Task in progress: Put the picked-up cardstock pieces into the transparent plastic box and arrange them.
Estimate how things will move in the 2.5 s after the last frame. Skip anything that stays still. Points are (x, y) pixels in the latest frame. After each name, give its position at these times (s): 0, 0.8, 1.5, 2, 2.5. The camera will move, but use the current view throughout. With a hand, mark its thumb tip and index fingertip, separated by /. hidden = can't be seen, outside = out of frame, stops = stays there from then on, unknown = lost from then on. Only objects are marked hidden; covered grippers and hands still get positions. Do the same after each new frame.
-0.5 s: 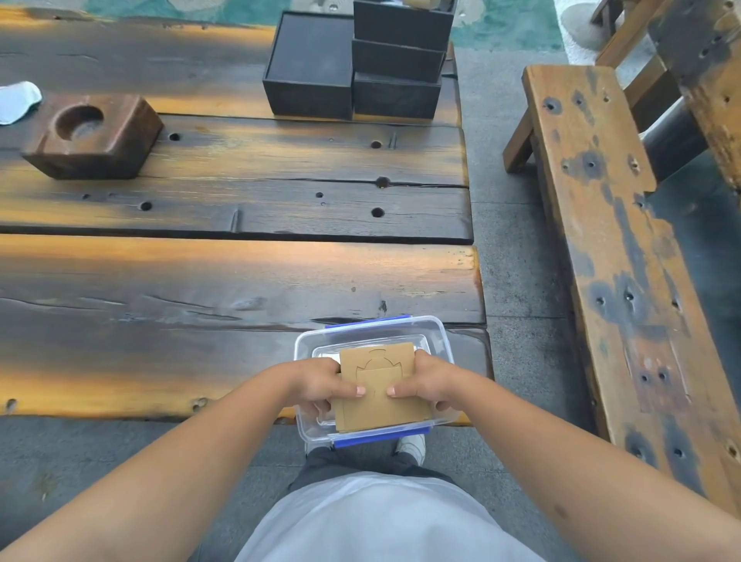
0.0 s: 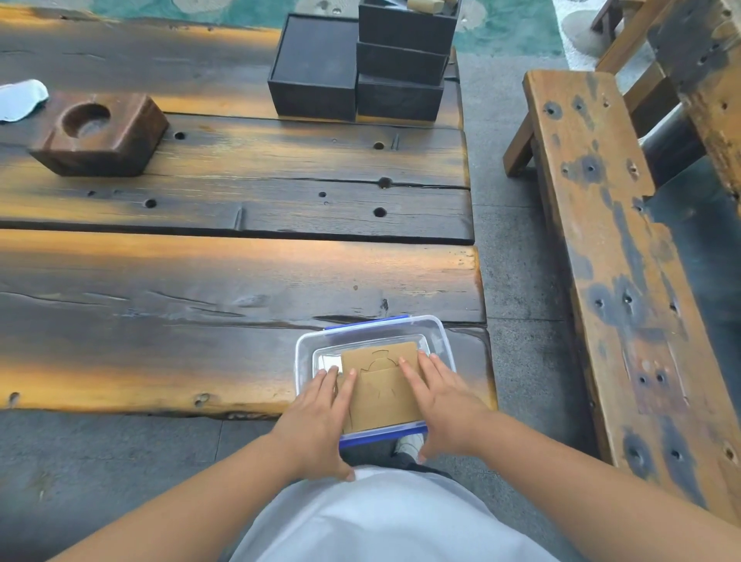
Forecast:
stack of brown cardstock pieces: (381, 386) (382, 362) (386, 361) (402, 360) (403, 362)
transparent plastic box with blue clips: (375, 380) (377, 355) stops
left hand: (357, 473)/(350, 368) (351, 416)/(356, 325) (350, 326)/(365, 345) (372, 330)/(379, 351) (374, 336)/(374, 352)
right hand: (416, 457)/(402, 355) (397, 408)/(407, 325) (455, 341)/(442, 345) (456, 339)/(437, 345) (450, 341)/(439, 351)

